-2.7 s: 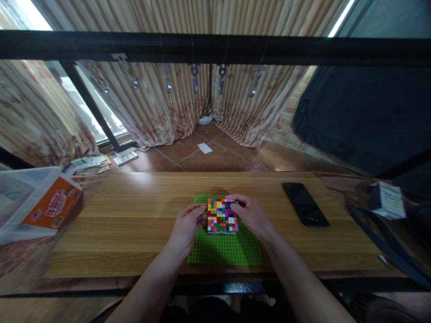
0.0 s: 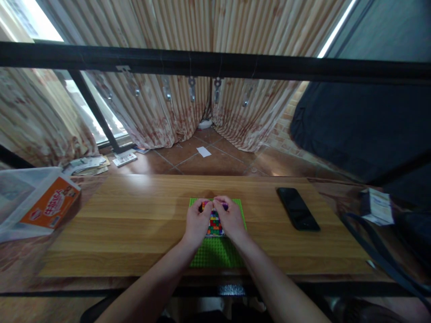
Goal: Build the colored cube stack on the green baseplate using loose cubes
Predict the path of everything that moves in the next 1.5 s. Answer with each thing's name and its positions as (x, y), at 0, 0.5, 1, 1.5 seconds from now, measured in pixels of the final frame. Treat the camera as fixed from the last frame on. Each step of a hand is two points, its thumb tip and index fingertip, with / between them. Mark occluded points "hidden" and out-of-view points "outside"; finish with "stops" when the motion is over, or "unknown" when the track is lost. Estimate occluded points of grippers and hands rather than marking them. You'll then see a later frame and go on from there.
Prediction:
right hand: (215, 201)/(213, 201) (224, 199)/(217, 197) (223, 200)/(215, 201) (231, 205)/(222, 201)

